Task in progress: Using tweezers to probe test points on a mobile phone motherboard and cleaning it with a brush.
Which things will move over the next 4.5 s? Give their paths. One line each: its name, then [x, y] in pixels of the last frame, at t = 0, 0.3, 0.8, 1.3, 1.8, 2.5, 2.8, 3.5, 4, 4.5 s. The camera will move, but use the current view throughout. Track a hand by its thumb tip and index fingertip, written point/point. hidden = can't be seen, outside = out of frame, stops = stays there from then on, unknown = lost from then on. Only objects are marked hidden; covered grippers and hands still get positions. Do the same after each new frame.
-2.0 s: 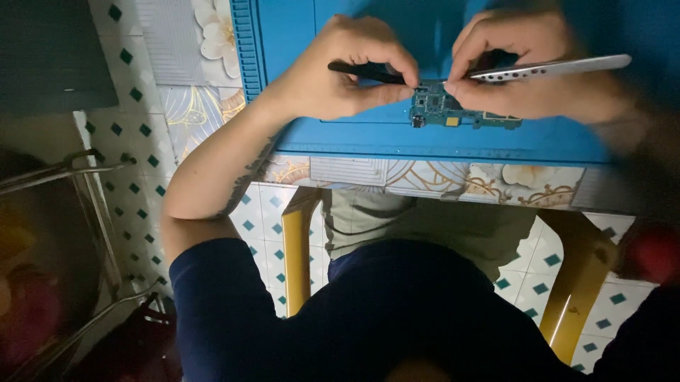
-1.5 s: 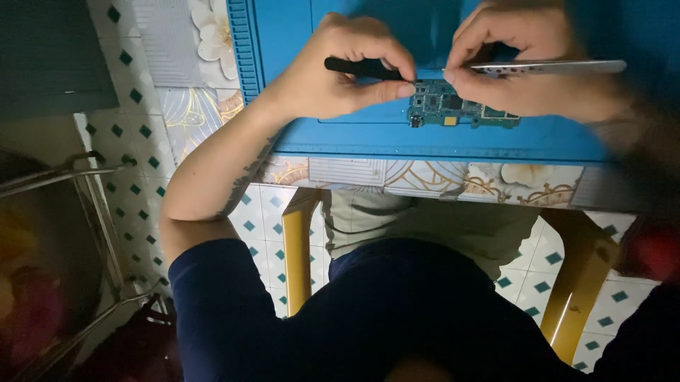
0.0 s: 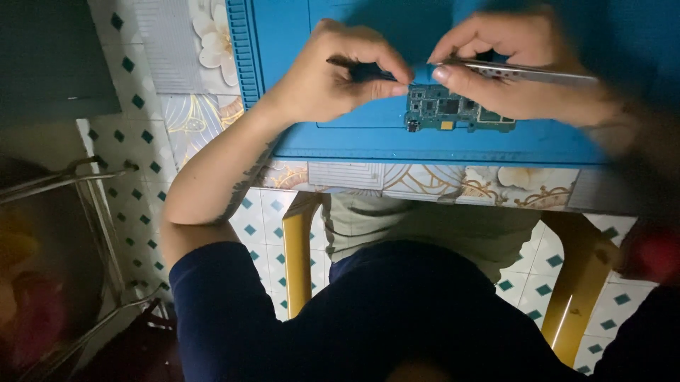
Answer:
black tweezers: [368, 70] [367, 69] [370, 64] [367, 61] [358, 47] [361, 38] [363, 56] [358, 55] [358, 42] [359, 45]
silver tweezers with holes: [514, 72] [514, 73] [520, 72] [522, 70] [514, 69] [502, 70] [502, 68] [514, 72] [510, 58] [506, 61]
left hand: [409, 94]/[407, 83] [408, 91]/[406, 84] [408, 81]/[406, 77] [402, 67]/[404, 67] [391, 52]/[391, 59] [400, 56]/[398, 45] [404, 70]/[399, 58] [404, 73]/[395, 66] [401, 50]/[392, 40] [402, 53]/[396, 43]
right hand: [436, 77]/[433, 60] [438, 73]/[435, 60] [444, 65]/[435, 63] [443, 64]/[437, 62] [442, 67]/[437, 61] [438, 70]/[433, 55] [437, 77]/[439, 54] [441, 75]/[446, 64] [444, 56]/[440, 45] [440, 64]/[439, 51]

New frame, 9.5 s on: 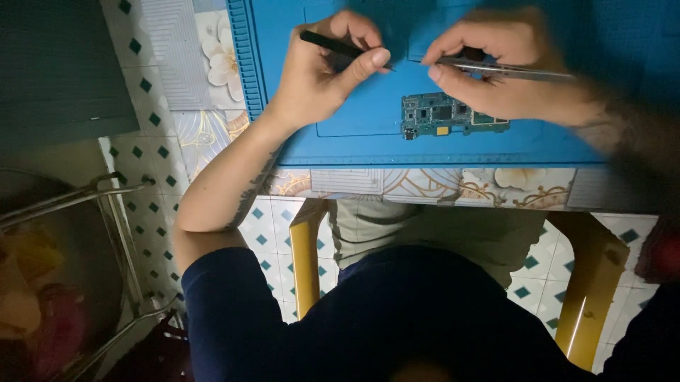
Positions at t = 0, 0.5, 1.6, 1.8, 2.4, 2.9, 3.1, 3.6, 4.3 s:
black tweezers: [344, 49] [333, 34] [331, 53] [340, 53] [322, 75] [322, 74] [325, 76] [321, 72] [318, 70]
left hand: [385, 58]/[379, 53] [357, 36]/[377, 36] [359, 38]/[388, 23] [334, 31]/[391, 47] [347, 48]/[387, 50] [349, 44]/[385, 44] [360, 44]/[388, 34] [350, 40]/[386, 29] [339, 41]/[379, 16]

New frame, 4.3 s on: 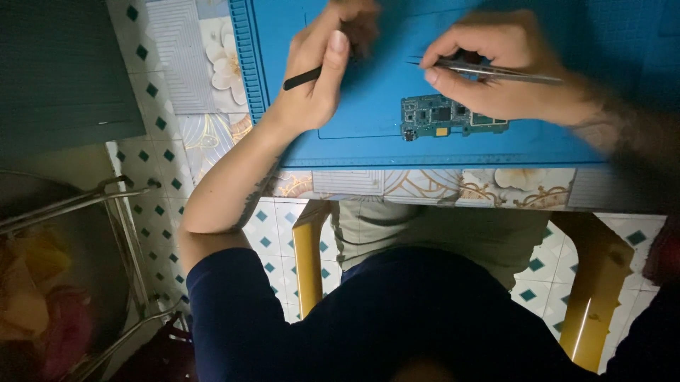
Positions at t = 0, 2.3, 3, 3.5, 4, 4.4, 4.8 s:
black tweezers: [317, 73] hidden hidden [408, 103] stops
silver tweezers with holes: [486, 72] hidden [521, 69] [550, 108] stops

